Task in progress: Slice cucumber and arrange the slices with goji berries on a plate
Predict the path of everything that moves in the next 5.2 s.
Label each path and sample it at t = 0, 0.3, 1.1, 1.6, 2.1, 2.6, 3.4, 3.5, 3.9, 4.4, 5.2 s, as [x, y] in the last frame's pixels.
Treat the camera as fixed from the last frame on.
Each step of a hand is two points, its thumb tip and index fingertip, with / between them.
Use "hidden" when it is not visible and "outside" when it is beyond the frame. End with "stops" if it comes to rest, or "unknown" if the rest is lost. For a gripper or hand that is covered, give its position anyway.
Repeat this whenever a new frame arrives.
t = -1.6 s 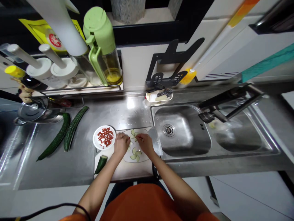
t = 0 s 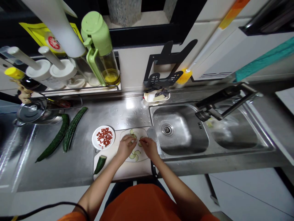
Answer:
left hand: [136, 142]/[137, 139] [139, 145]/[140, 143] [144, 144]/[144, 145] [144, 142]/[143, 144] [142, 141]/[142, 143] [136, 146]/[138, 146] [143, 144]/[144, 143] [143, 143]/[144, 143] [143, 143]/[143, 144] [143, 143]/[144, 144] [116, 150]/[119, 146]
right hand: [142, 141]/[139, 141] [143, 144]/[140, 144] [150, 148]/[147, 148] [149, 148]/[144, 145] [148, 148]/[144, 144] [146, 148]/[143, 143] [149, 150]/[146, 146] [150, 150]/[146, 146] [149, 148]/[145, 144] [148, 148]/[144, 144] [146, 152]/[142, 149]

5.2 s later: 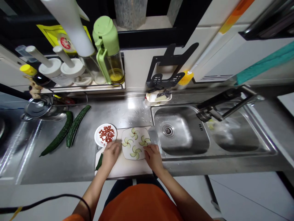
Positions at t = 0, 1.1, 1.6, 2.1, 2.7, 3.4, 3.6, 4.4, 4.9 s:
left hand: [118, 147]/[120, 143] [104, 141]/[106, 142] [108, 143]/[109, 143] [134, 155]/[136, 156] [134, 153]/[135, 155] [132, 154]/[134, 155] [132, 154]/[134, 155] [124, 154]/[122, 149] [126, 154]/[124, 150]
right hand: [147, 150]/[143, 147] [134, 158]/[132, 159] [134, 157]/[132, 157] [141, 155]/[138, 154] [139, 156]/[135, 153] [139, 156]/[135, 153] [140, 156]/[135, 153] [150, 148]/[150, 143] [150, 146]/[149, 144]

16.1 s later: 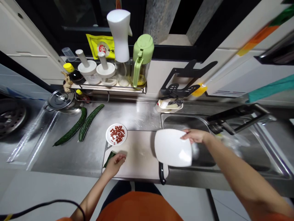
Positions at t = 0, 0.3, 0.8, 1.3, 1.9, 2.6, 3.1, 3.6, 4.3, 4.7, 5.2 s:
empty white square plate: [173, 147] [148, 120] [144, 118] stops
short cut cucumber piece: [109, 159] [109, 159] [109, 159] [109, 159] [111, 156] [120, 157] [144, 156] [142, 153] [138, 156] [137, 155] [138, 153]
black-handled kitchen knife: [162, 169] [162, 169] [162, 169] [162, 169] [162, 169] [162, 169] [164, 149] [166, 156] [147, 152] [147, 155] [144, 153]
left hand: [126, 159]/[126, 157] [126, 156]/[126, 156] [128, 155]/[128, 155] [127, 156]/[127, 155] [111, 154]/[111, 151] [124, 158]/[120, 151] [147, 158]/[147, 150] [143, 155]/[144, 149] [138, 159]/[140, 152] [139, 158]/[140, 152] [136, 156]/[138, 151]
right hand: [182, 137]/[178, 135] [156, 126]/[155, 122] [149, 125]/[150, 120] [148, 125]/[150, 123] [148, 127]/[154, 126] [155, 148]/[159, 145] [161, 160]/[161, 155] [166, 167]/[164, 159] [153, 168]/[148, 160] [154, 173]/[149, 165] [152, 169]/[147, 158]

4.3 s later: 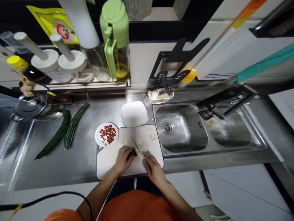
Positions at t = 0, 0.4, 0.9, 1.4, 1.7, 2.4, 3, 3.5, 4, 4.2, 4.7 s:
black-handled kitchen knife: [139, 150] [140, 155] [134, 154] [135, 153] [140, 154] [135, 152] [140, 142] [143, 138] [143, 142] stops
right hand: [147, 164]/[142, 157] [149, 168]/[144, 161] [147, 165]/[141, 154] [147, 165]/[142, 154] [148, 166]/[143, 154] [147, 163]/[141, 153] [149, 160]/[140, 153] [153, 162]/[143, 154] [156, 169]/[145, 160] stops

